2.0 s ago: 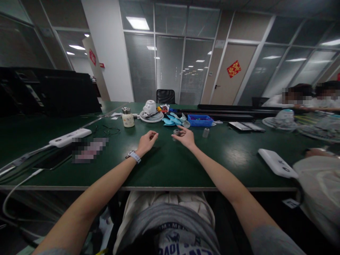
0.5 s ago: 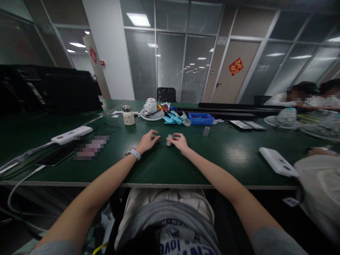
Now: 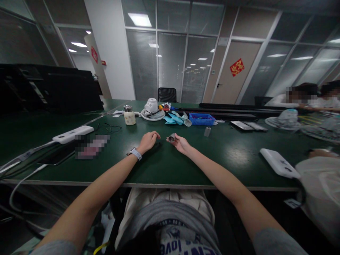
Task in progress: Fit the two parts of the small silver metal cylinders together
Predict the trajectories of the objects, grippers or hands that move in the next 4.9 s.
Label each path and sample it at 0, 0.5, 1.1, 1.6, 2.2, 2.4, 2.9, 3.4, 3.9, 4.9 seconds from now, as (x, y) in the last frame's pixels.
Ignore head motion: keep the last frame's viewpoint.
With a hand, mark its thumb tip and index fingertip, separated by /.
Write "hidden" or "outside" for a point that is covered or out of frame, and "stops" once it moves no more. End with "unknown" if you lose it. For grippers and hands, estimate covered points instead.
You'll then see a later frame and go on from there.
silver metal cylinder: (172, 138) (171, 139) (174, 140) (175, 139) (172, 141) (172, 143) (173, 140) (178, 135) (220, 131) (218, 135)
right hand: (174, 134)/(172, 135) (168, 138)/(173, 135) (169, 142)/(173, 136) (170, 145)/(174, 139) (171, 147)/(168, 139) (171, 148)/(166, 140) (170, 141)/(170, 136) (176, 132)/(178, 133) (217, 129)/(222, 127) (159, 141)/(161, 141)

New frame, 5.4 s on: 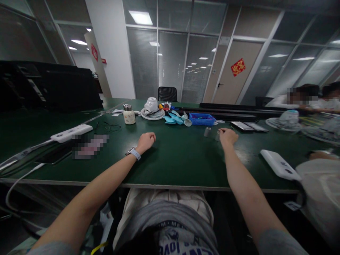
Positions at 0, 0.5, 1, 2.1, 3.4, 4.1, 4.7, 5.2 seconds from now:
silver metal cylinder: (207, 132) (207, 132) (206, 133) (171, 139) (172, 138) (175, 139) (188, 132) (208, 134)
small dark metal insert: hidden hidden hidden (163, 138) (158, 143) stops
left hand: (152, 138)/(155, 142) (153, 138)/(156, 142) (154, 138)/(157, 143) (163, 137)/(163, 134) (156, 134)/(158, 139) (159, 133)/(158, 140) stops
right hand: (222, 130)/(221, 130) (215, 128)/(219, 127) (201, 132)/(206, 132) (168, 143)/(172, 140) (170, 139)/(170, 137) (176, 133)/(171, 139) (185, 131)/(189, 132) (206, 132)/(210, 131)

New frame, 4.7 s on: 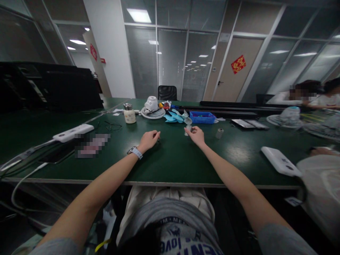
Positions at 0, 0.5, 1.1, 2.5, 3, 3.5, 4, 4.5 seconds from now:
silver metal cylinder: (219, 133) (219, 133) (219, 133) hidden hidden (220, 132) (178, 132) (170, 139)
silver metal cylinder: (188, 130) (208, 132) stops
small dark metal insert: (159, 142) (159, 142) (160, 141) (211, 126) (212, 126) hidden hidden hidden
left hand: (160, 132)/(159, 139) (161, 133)/(159, 140) (158, 131)/(158, 137) (159, 132)/(158, 138) (159, 132)/(159, 139) (160, 133)/(159, 139) (165, 135)/(164, 132) (167, 137)/(168, 132)
right hand: (185, 129)/(189, 130) (206, 130)/(210, 129) (162, 140)/(164, 137) (213, 125)/(214, 125) (213, 125)/(215, 126) (215, 133)/(221, 134) (176, 135)/(177, 129) (168, 141)/(166, 133)

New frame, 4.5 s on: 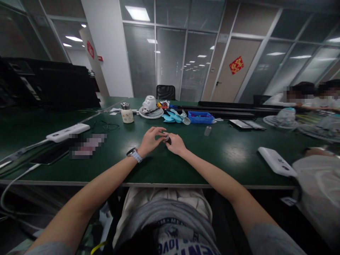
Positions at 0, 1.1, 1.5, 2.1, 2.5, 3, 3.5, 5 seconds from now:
silver metal cylinder: (168, 140) (171, 140) (170, 138) (171, 138) (171, 138) (218, 124) (221, 133) (220, 134)
small dark metal insert: (166, 137) (157, 142) (157, 142) (157, 142) (157, 142) (157, 142) (157, 142) (220, 130)
left hand: (165, 137)/(165, 132) (156, 134)/(159, 132) (155, 133)/(159, 133) (155, 134)/(159, 133) (155, 134)/(159, 134) (156, 134)/(159, 134) (155, 134)/(158, 134) (151, 133)/(154, 137)
right hand: (165, 142)/(164, 133) (165, 146)/(169, 140) (166, 140)/(167, 136) (172, 131)/(167, 138) (168, 136)/(169, 136) (213, 124)/(218, 122) (216, 133)/(223, 131) (224, 130)/(224, 130)

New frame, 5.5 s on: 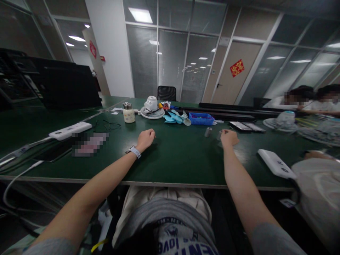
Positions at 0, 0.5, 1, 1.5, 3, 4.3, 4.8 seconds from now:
silver metal cylinder: (208, 132) (208, 132) (179, 134) (172, 140) (170, 143) (174, 139) (174, 138)
small dark metal insert: hidden hidden hidden (170, 139) (161, 142) stops
left hand: (153, 133)/(155, 137) (154, 133)/(156, 138) (163, 135)/(165, 133) (169, 141)/(171, 138) (161, 139)/(163, 140) (156, 132)/(157, 137) (158, 132)/(157, 138)
right hand: (224, 132)/(224, 131) (208, 130)/(214, 130) (179, 134)/(182, 133) (169, 144)/(171, 139) (169, 147)/(171, 142) (174, 135)/(175, 135) (170, 143)/(173, 138)

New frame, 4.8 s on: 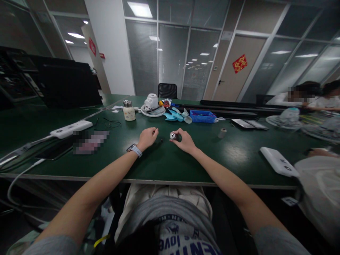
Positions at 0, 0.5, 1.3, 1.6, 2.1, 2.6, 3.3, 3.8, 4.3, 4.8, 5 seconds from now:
silver metal cylinder: (222, 132) (222, 132) (222, 132) (222, 132) hidden hidden (223, 132) (176, 132) (171, 138) stops
silver metal cylinder: (175, 136) (207, 128) (210, 131) stops
small dark metal insert: hidden hidden hidden hidden hidden hidden hidden hidden (169, 138) (161, 139) (161, 140)
small dark metal insert: (161, 140) (161, 140) (162, 139) (167, 134) (210, 125) (211, 126) hidden hidden hidden hidden hidden
left hand: (158, 130)/(157, 136) (159, 130)/(158, 136) (157, 129)/(156, 136) (158, 129)/(156, 137) (158, 130)/(157, 137) (159, 130)/(157, 138) (159, 131)/(157, 138) (167, 134)/(165, 127) (169, 137)/(171, 132) (162, 139)/(163, 134) (161, 139)/(163, 135)
right hand: (171, 141)/(173, 136) (202, 127)/(208, 125) (163, 140)/(165, 137) (170, 133)/(170, 133) (214, 124)/(212, 125) (213, 125)/(213, 126) (218, 132)/(224, 132) (175, 135)/(174, 128) (167, 143)/(166, 136) (171, 143)/(168, 137) (171, 143)/(168, 136)

